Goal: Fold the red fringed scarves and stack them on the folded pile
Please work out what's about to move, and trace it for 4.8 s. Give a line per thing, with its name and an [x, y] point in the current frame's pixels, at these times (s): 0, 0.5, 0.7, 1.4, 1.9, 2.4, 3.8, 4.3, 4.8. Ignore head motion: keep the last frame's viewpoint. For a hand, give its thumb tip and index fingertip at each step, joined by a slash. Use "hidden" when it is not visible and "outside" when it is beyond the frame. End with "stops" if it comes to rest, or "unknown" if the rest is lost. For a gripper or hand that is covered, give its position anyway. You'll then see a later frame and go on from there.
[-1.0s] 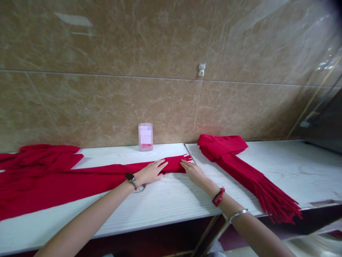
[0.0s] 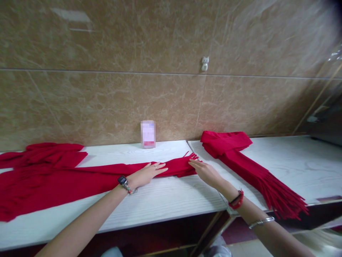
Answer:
red fringed scarf: [83, 182] [83, 183] [84, 183] [90, 181] [91, 182] [93, 181] [89, 183] [83, 186] [86, 186]
left hand: [147, 175]/[169, 169] [169, 174]/[173, 172] [169, 172]/[174, 174] [178, 174]/[180, 164] [175, 170]/[174, 160] [173, 169]/[172, 160] [173, 170]/[171, 160] [163, 163]/[162, 156] [107, 175]/[115, 166]
right hand: [197, 168]/[187, 163] [195, 172]/[185, 168] [195, 171]/[185, 168] [184, 168]/[181, 159] [185, 165]/[181, 159] [182, 162]/[178, 152] [179, 172]/[174, 162] [183, 161]/[178, 153] [153, 171]/[149, 164]

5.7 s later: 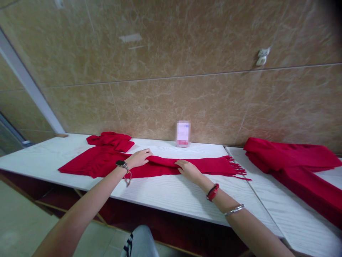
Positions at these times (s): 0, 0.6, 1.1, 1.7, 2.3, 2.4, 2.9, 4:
red fringed scarf: [140, 167] [140, 166] [140, 168] [136, 169] [131, 169] [129, 170] [129, 170] [131, 166]
left hand: [147, 159]/[154, 157] [140, 155]/[146, 154] [136, 164]/[139, 157] [106, 164]/[99, 157] [67, 150]/[70, 143] [75, 156]/[79, 146] [119, 157]/[126, 153] [109, 160]/[116, 155]
right hand: [179, 167]/[174, 164] [182, 165]/[174, 161] [183, 171]/[175, 166] [165, 170]/[160, 160] [147, 173]/[144, 169] [148, 173]/[144, 169] [160, 165]/[155, 161] [187, 171]/[180, 164]

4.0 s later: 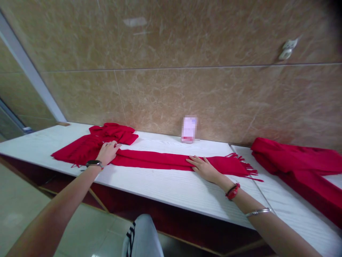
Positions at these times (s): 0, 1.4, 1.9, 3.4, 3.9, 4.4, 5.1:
red fringed scarf: [136, 158] [141, 165] [141, 163] [141, 165] [141, 164] [139, 164] [138, 161]
left hand: [114, 151]/[121, 146] [138, 165]/[150, 160] [140, 166]/[155, 165] [132, 168]/[149, 168] [137, 169]/[152, 168] [167, 169]/[171, 161] [173, 167]/[176, 158]
right hand: [194, 167]/[186, 160] [203, 174]/[193, 167] [200, 173]/[190, 169] [201, 175]/[190, 173] [201, 177]/[190, 175] [188, 172]/[184, 162] [225, 171]/[218, 167]

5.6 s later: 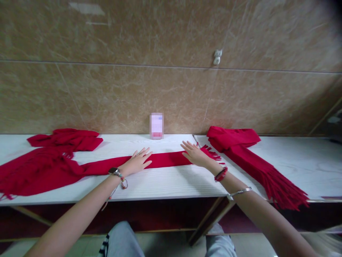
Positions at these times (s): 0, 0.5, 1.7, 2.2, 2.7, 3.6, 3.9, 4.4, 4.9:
red fringed scarf: [100, 167] [100, 167] [98, 167] [97, 169] [97, 167] [128, 159] [128, 160] [128, 162] [127, 163]
left hand: [151, 163]/[153, 154] [160, 165]/[161, 156] [145, 157]/[147, 155] [152, 156]/[148, 158] [156, 143]/[158, 144] [192, 160]/[195, 143] [175, 152]/[190, 145] [188, 158]/[198, 150] [190, 153]/[200, 146]
right hand: [184, 154]/[181, 146] [173, 164]/[169, 156] [161, 171]/[157, 165] [157, 165]/[154, 164] [165, 155]/[161, 152] [212, 155]/[203, 149] [213, 151]/[203, 145] [215, 159]/[203, 149] [216, 156]/[205, 146]

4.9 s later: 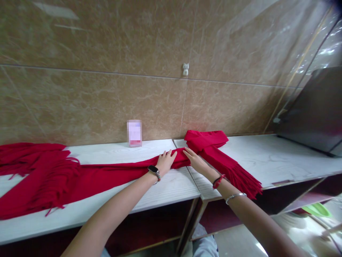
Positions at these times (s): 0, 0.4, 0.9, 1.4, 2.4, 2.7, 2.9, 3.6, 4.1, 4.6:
red fringed scarf: [94, 179] [97, 180] [98, 178] [100, 176] stops
left hand: [168, 159]/[178, 151] [175, 168]/[180, 160] [172, 157]/[178, 153] [167, 163]/[176, 158] [171, 158]/[175, 156] [170, 164]/[175, 161] [168, 159]/[176, 157] [158, 161]/[168, 156] [162, 166]/[169, 159] [176, 164]/[175, 156]
right hand: [193, 159]/[182, 150] [195, 162]/[184, 155] [195, 159]/[184, 152] [193, 161]/[181, 154] [193, 159]/[183, 152] [192, 160]/[181, 154] [192, 158]/[180, 151] [192, 162]/[180, 155] [189, 162]/[179, 156] [183, 159]/[180, 155]

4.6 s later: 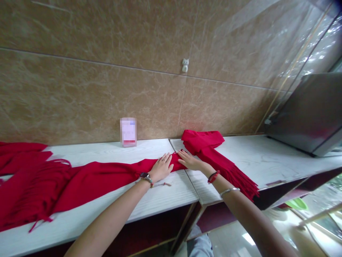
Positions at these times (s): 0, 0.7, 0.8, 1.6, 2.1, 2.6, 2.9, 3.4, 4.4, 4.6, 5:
red fringed scarf: [90, 181] [92, 182] [91, 182] [89, 181] [104, 181] [84, 186] [75, 190] [74, 190] [70, 193] [69, 194] [68, 191]
left hand: [173, 166]/[172, 157] [172, 166]/[167, 155] [172, 166]/[166, 155] [122, 175]/[122, 161] [47, 187]/[47, 168] outside outside [73, 186]/[84, 169] [44, 197]/[66, 186] [45, 197]/[64, 186] [69, 192]/[77, 177]
right hand: [180, 160]/[177, 156] [183, 155]/[181, 148] [178, 157]/[175, 150] [167, 166]/[163, 158] [131, 172]/[129, 161] [134, 172]/[130, 163] [136, 171]/[130, 167] [133, 173]/[127, 166] [139, 176]/[128, 173] [142, 172]/[130, 170] [152, 169]/[140, 168]

